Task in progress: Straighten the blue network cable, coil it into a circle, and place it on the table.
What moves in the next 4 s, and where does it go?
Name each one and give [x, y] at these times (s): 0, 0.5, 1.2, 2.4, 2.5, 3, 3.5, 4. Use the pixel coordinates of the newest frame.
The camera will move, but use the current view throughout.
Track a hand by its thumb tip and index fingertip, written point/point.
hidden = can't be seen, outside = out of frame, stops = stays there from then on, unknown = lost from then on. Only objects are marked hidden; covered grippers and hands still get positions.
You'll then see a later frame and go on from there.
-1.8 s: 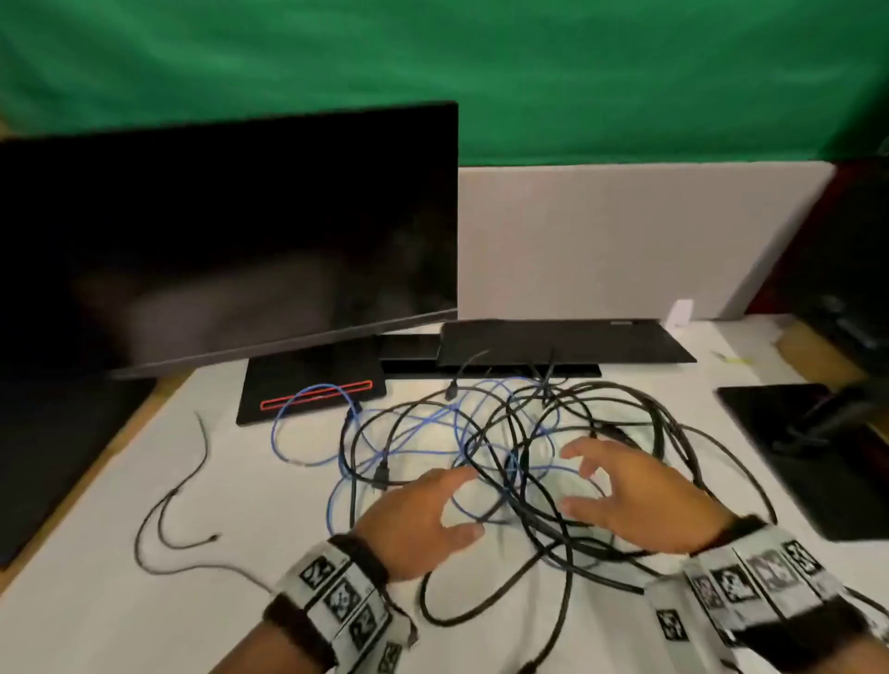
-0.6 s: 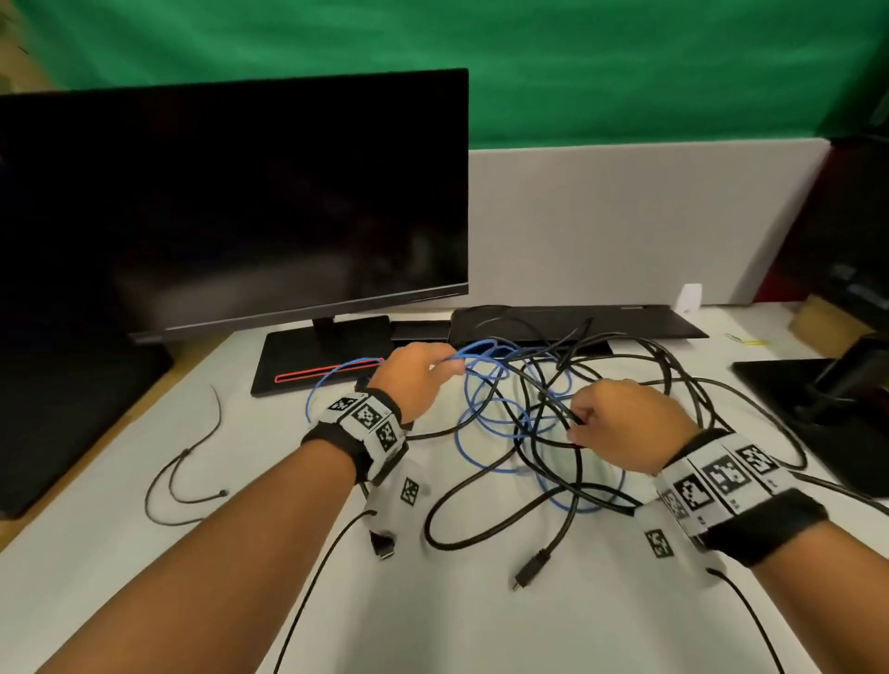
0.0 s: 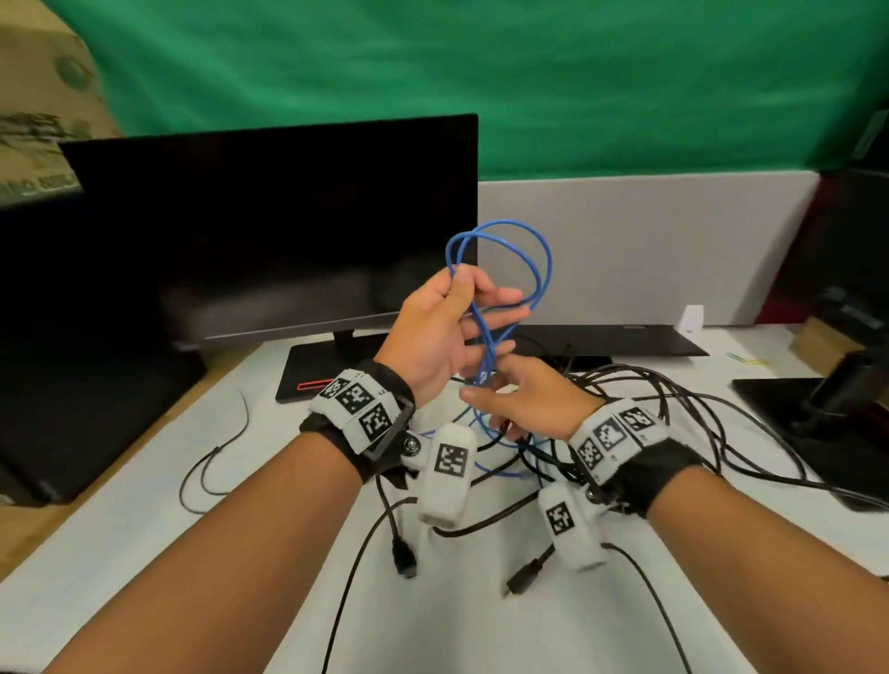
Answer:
blue network cable: [493, 299] [570, 302] [625, 289] [541, 353] [553, 337] [554, 351] [515, 355] [556, 382]
left hand: [468, 273]/[491, 291] [476, 408]/[482, 369] [510, 369]/[501, 359] [521, 350]/[524, 349] [499, 334]/[506, 346] [433, 298]/[426, 328] [455, 292]/[464, 316] [486, 315]/[481, 364]
right hand: [459, 387]/[463, 375] [577, 315]/[562, 344] [635, 293]/[614, 325] [598, 374]/[585, 380] [620, 378]/[610, 377] [653, 337]/[674, 362] [573, 367]/[571, 357] [595, 349]/[579, 373]

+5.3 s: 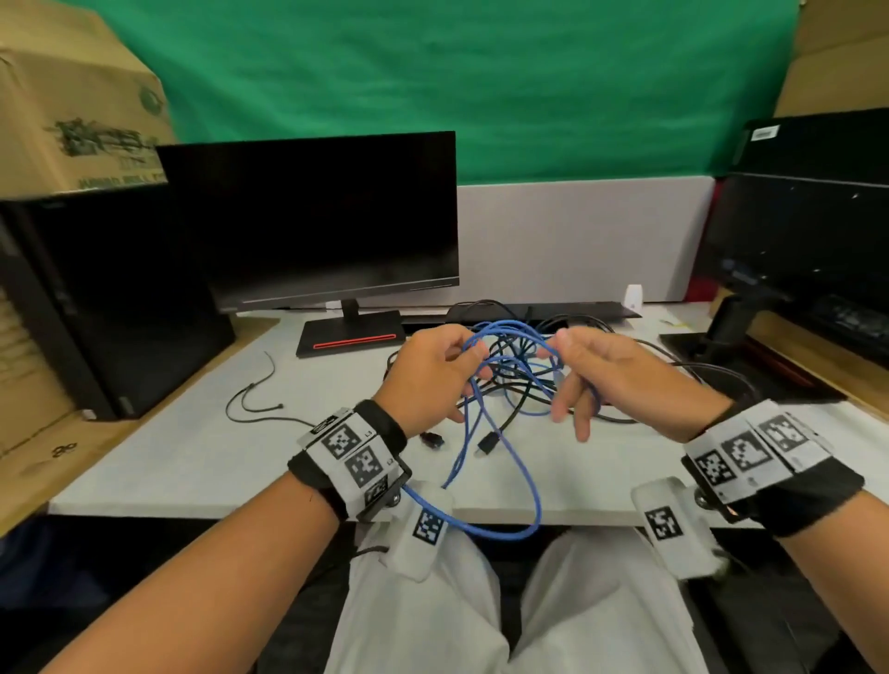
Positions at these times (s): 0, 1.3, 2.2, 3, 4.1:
blue network cable: [507, 382] [513, 417] [516, 394] [565, 406] [487, 466]
left hand: [480, 346]/[486, 355] [467, 350]/[465, 361] [481, 458]/[489, 436] [490, 404]/[503, 377] [462, 340]/[473, 383]
right hand: [556, 338]/[537, 362] [539, 396]/[541, 415] [583, 322]/[575, 340] [566, 347]/[553, 346] [491, 495]/[480, 483]

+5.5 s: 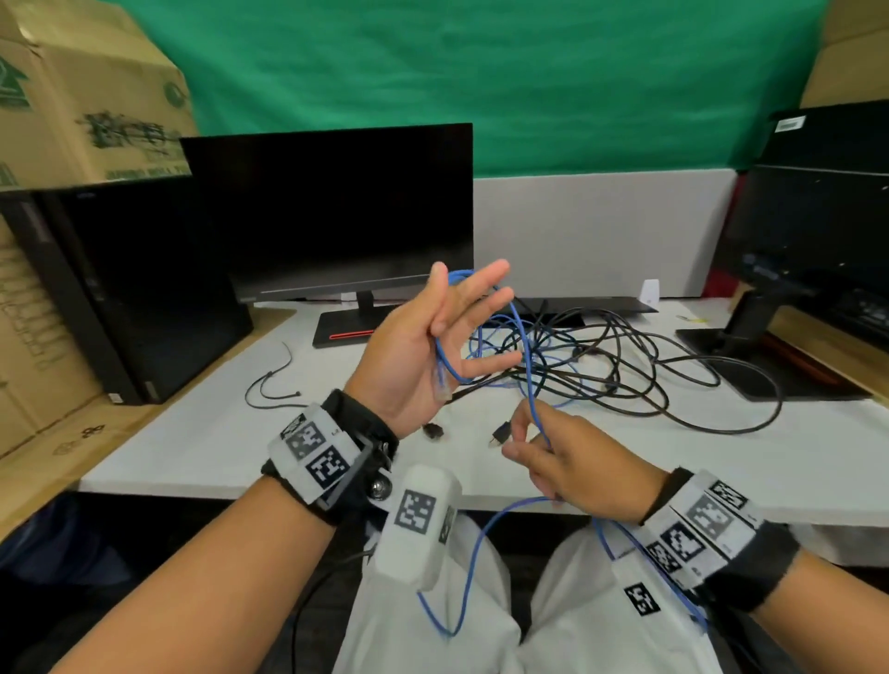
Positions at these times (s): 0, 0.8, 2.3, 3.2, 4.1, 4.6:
blue network cable: [514, 375] [506, 452] [502, 364] [499, 345] [523, 395] [512, 380]
left hand: [441, 264]/[454, 326] [514, 346]/[467, 381] [486, 328]/[470, 405] [481, 278]/[475, 342] [511, 326]/[490, 398] [491, 317]/[466, 379]
right hand: [502, 446]/[520, 445] [507, 479]/[538, 495] [532, 339]/[539, 356] [529, 392]/[523, 400] [544, 350]/[534, 358] [517, 394]/[511, 391]

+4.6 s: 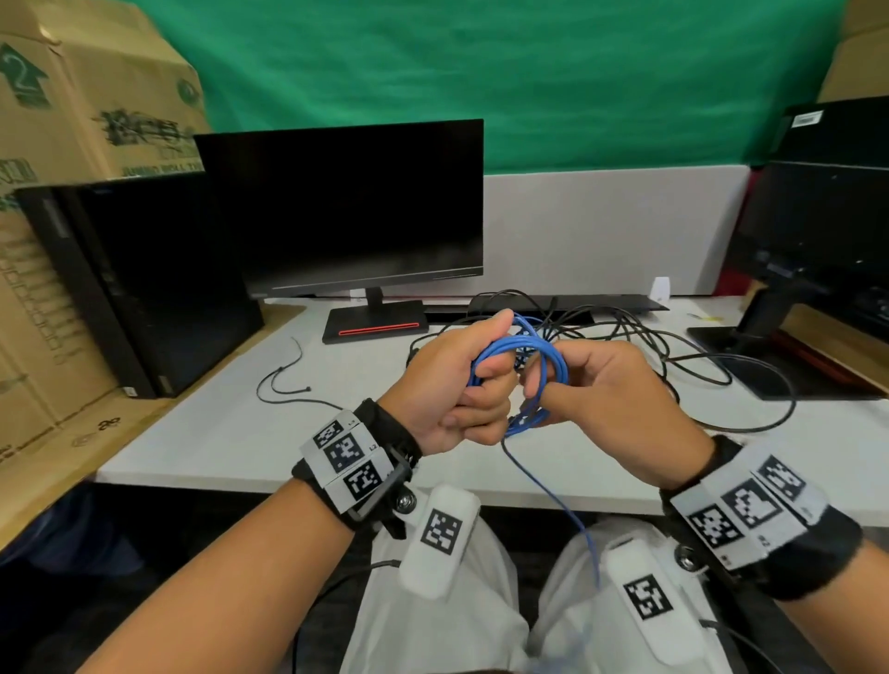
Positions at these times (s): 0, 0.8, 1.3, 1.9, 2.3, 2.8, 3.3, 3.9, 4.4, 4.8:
blue network cable: [525, 375] [505, 368] [510, 360] [531, 385] [513, 370] [534, 387] [538, 393] [535, 387] [526, 381] [488, 361]
left hand: [504, 313]/[479, 374] [476, 302]/[434, 350] [471, 282]/[439, 345] [518, 319]/[525, 381] [490, 316]/[497, 376] [531, 314]/[506, 382] [529, 321]/[539, 384] [528, 310]/[515, 388] [513, 306]/[489, 371] [444, 288]/[441, 344]
right hand: [529, 390]/[523, 386] [622, 313]/[643, 329] [568, 346]/[572, 367] [528, 416]/[533, 374] [508, 407]/[545, 336] [559, 371]/[529, 327] [546, 384]/[533, 368] [527, 395]/[523, 369] [526, 383]/[541, 405] [550, 393]/[599, 409]

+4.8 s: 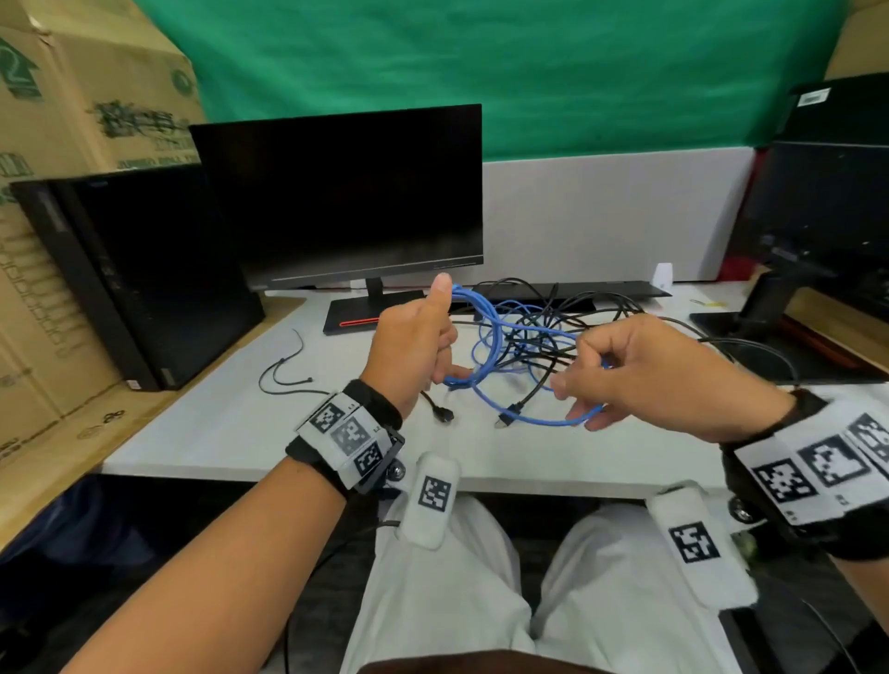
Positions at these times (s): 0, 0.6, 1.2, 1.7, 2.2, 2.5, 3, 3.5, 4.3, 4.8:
blue network cable: [486, 347] [519, 351] [536, 386] [525, 365] [497, 335] [508, 336] [525, 345] [543, 331] [541, 344] [496, 330]
left hand: [441, 275]/[439, 331] [481, 286]/[488, 359] [535, 345]/[557, 335] [496, 326]/[509, 295] [446, 316]/[461, 293] [461, 317]/[490, 301] [490, 324]/[501, 292] [509, 332]/[526, 339] [523, 287]/[496, 367] [474, 262]/[447, 321]
right hand: [548, 379]/[598, 394] [532, 347]/[519, 369] [541, 392]/[521, 371] [546, 359]/[552, 342] [578, 330]/[570, 323] [563, 350]/[557, 323] [532, 360]/[515, 339] [566, 353]/[547, 316] [523, 384]/[519, 371] [593, 283]/[613, 328]

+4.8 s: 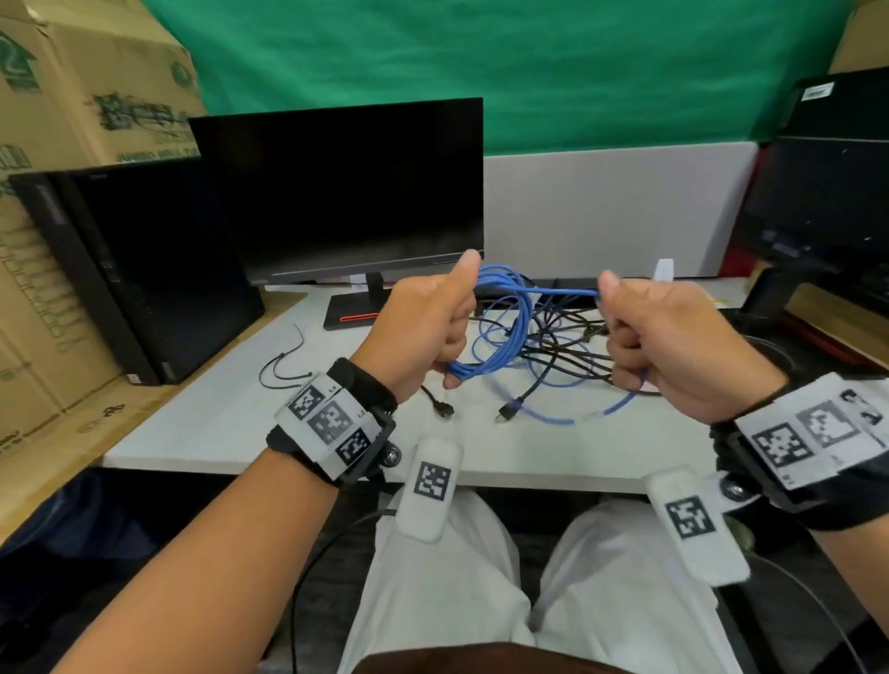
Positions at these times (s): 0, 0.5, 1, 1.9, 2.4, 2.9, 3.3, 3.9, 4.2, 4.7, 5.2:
blue network cable: [497, 324] [528, 354] [535, 349] [526, 391] [488, 345] [507, 397] [546, 385] [527, 372] [526, 356] [516, 377] [530, 386]
left hand: [475, 255]/[449, 314] [507, 308]/[516, 290] [503, 297]/[518, 294] [510, 339]/[523, 355] [451, 308]/[473, 304] [507, 340]/[501, 358] [505, 360]/[546, 301] [515, 339]/[513, 361] [519, 321]/[523, 340] [526, 342]/[555, 319] [528, 328]/[535, 343]
right hand: [595, 277]/[614, 322] [564, 313]/[550, 355] [531, 360]/[523, 304] [529, 376]/[518, 358] [589, 395]/[541, 353] [552, 349]/[532, 348] [556, 364]/[539, 373] [554, 352]/[545, 358] [522, 366]/[508, 383] [542, 332]/[567, 373] [552, 321]/[556, 331]

